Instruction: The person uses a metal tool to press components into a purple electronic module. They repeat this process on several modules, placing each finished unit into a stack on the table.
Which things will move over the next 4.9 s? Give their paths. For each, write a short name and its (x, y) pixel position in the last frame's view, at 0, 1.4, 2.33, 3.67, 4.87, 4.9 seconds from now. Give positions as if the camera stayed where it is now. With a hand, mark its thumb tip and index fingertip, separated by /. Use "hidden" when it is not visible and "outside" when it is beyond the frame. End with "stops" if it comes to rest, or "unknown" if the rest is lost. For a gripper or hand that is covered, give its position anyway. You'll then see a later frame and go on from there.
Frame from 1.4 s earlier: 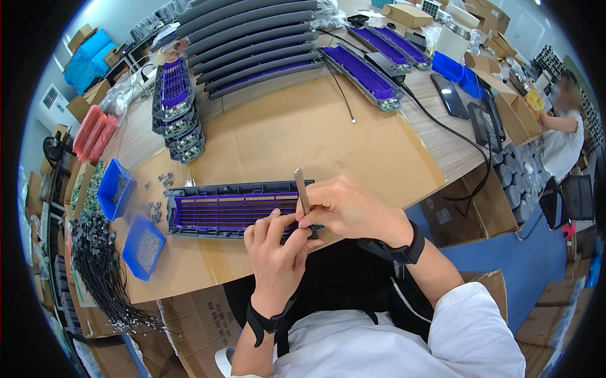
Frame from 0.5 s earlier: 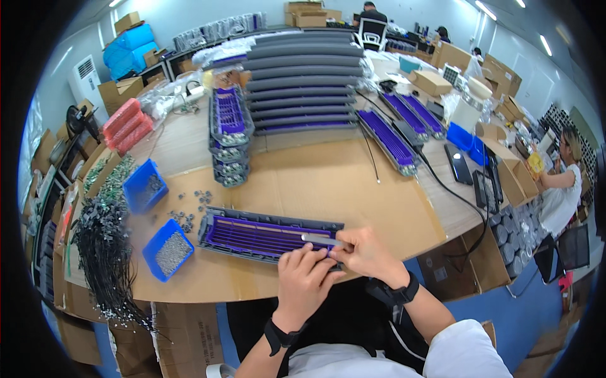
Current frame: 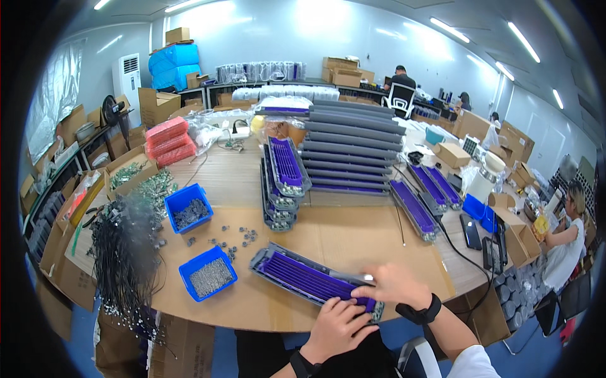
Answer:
metal tweezers: (358, 278) (424, 202) (449, 286) (317, 310) (331, 327) (331, 326)
purple and gray electronic module: (315, 282) (355, 111) stops
purple and gray electronic module: (414, 208) (413, 208) (391, 274) (349, 283) stops
left hand: (374, 326)/(369, 317) (321, 309)/(317, 308) (316, 307)/(300, 279) (312, 328)/(313, 312) (309, 328)/(314, 319) (309, 328)/(314, 319)
right hand: (357, 289)/(367, 278) (420, 209)/(430, 210) (451, 288)/(446, 282) (322, 317)/(323, 312) (349, 315)/(332, 315) (350, 315)/(333, 316)

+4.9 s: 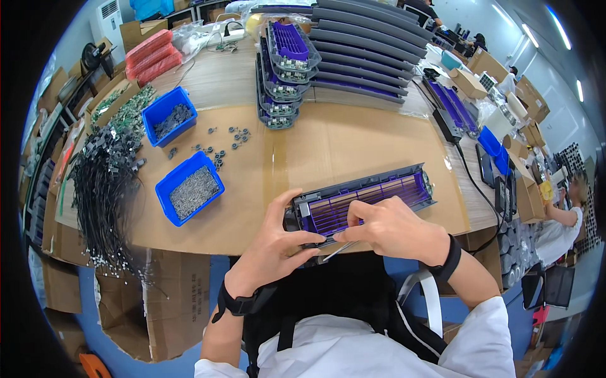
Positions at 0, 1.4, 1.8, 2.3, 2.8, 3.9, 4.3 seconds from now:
metal tweezers: (338, 251) (361, 231) (359, 240) (377, 243) (365, 250) (375, 224) (370, 226)
purple and gray electronic module: (363, 201) (350, 202) (347, 200) (342, 197) (323, 195) (312, 188) (311, 187)
left hand: (311, 252)/(318, 241) (313, 230)/(330, 222) (310, 219)/(324, 209) (336, 234)/(358, 227) (308, 222)/(323, 218) (361, 252)/(356, 243) (363, 249)/(360, 240)
right hand: (361, 238)/(341, 238) (379, 225)/(361, 219) (382, 235)/(366, 230) (396, 238)/(381, 233) (387, 242)/(373, 238) (373, 231)/(376, 224) (372, 232)/(373, 225)

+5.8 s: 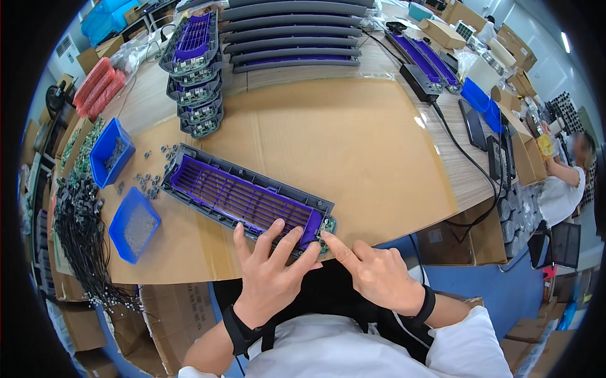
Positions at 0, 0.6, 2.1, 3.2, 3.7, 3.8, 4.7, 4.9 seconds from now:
metal tweezers: hidden (381, 186) (327, 198) (286, 186) (369, 113) (364, 90) (422, 65) (425, 56)
purple and gray electronic module: (248, 199) (248, 197) (250, 197) (265, 202) (341, 140) (342, 111) (324, 80) (324, 80)
left hand: (315, 260)/(311, 248) (311, 250)/(297, 237) (309, 252)/(301, 243) (321, 278)/(324, 254) (267, 242)/(267, 234) (271, 239)/(273, 231) (265, 243)/(264, 235) (262, 243)/(262, 237)
right hand: (353, 262)/(326, 231) (361, 207)/(350, 194) (309, 229)/(312, 227) (303, 209)/(313, 189) (386, 138)/(386, 125) (379, 113)/(380, 103) (428, 73)/(434, 72) (434, 69)/(438, 67)

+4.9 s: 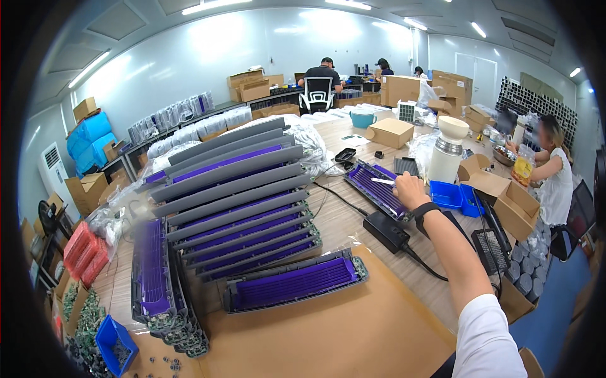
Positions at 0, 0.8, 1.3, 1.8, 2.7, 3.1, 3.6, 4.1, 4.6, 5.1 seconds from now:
metal tweezers: (383, 181) (514, 325) outside outside outside outside outside outside outside outside
purple and gray electronic module: (375, 192) (431, 343) (306, 362) outside outside outside outside outside stops
purple and gray electronic module: (390, 180) (433, 311) (276, 334) (275, 347) stops
right hand: (396, 191)/(400, 186) (504, 327)/(508, 311) (345, 337)/(328, 324) outside outside outside outside outside outside outside

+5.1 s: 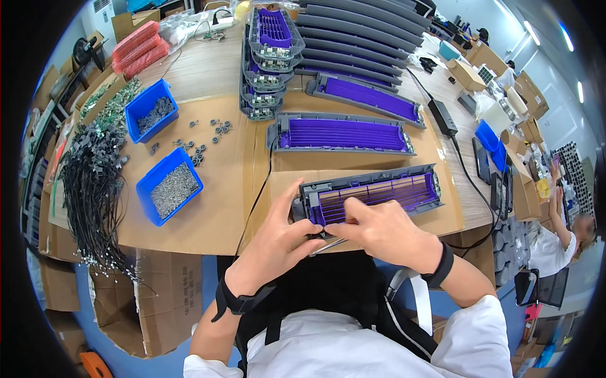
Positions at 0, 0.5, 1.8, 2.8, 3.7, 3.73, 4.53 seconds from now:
metal tweezers: (329, 247) (343, 246) (350, 237) (363, 250) (344, 241) (344, 242) (385, 217)
purple and gray electronic module: (366, 198) (366, 204) (344, 205) (332, 209) (307, 196) (306, 197) (301, 197)
left hand: (319, 245)/(317, 233) (314, 248)/(322, 236) (305, 232)/(306, 222) (302, 242)/(337, 231) (324, 239)/(344, 226) (325, 238)/(344, 226) (320, 240)/(336, 231)
right hand: (353, 236)/(342, 228) (368, 235)/(351, 229) (373, 230)/(353, 226) (384, 241)/(359, 244) (364, 232)/(357, 227) (367, 232)/(359, 227) (383, 235)/(380, 236)

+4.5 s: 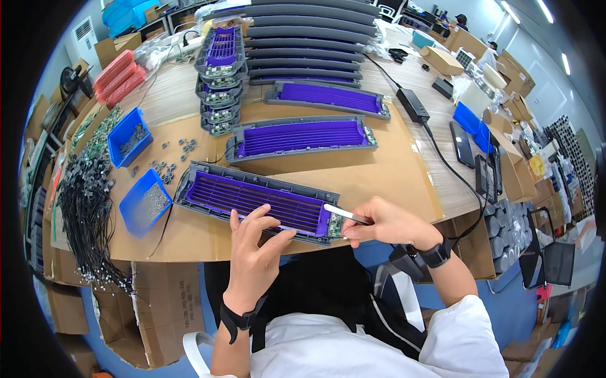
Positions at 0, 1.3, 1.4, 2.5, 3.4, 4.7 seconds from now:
metal tweezers: (347, 215) (337, 220) (337, 220) (336, 225) (319, 233) hidden
left hand: (283, 243)/(295, 233) (329, 248)/(324, 241) stops
right hand: (346, 233)/(344, 235) (331, 229)/(331, 220) (331, 229)/(331, 220) (340, 225)/(335, 221) (340, 228)/(333, 223) (350, 248)/(329, 223)

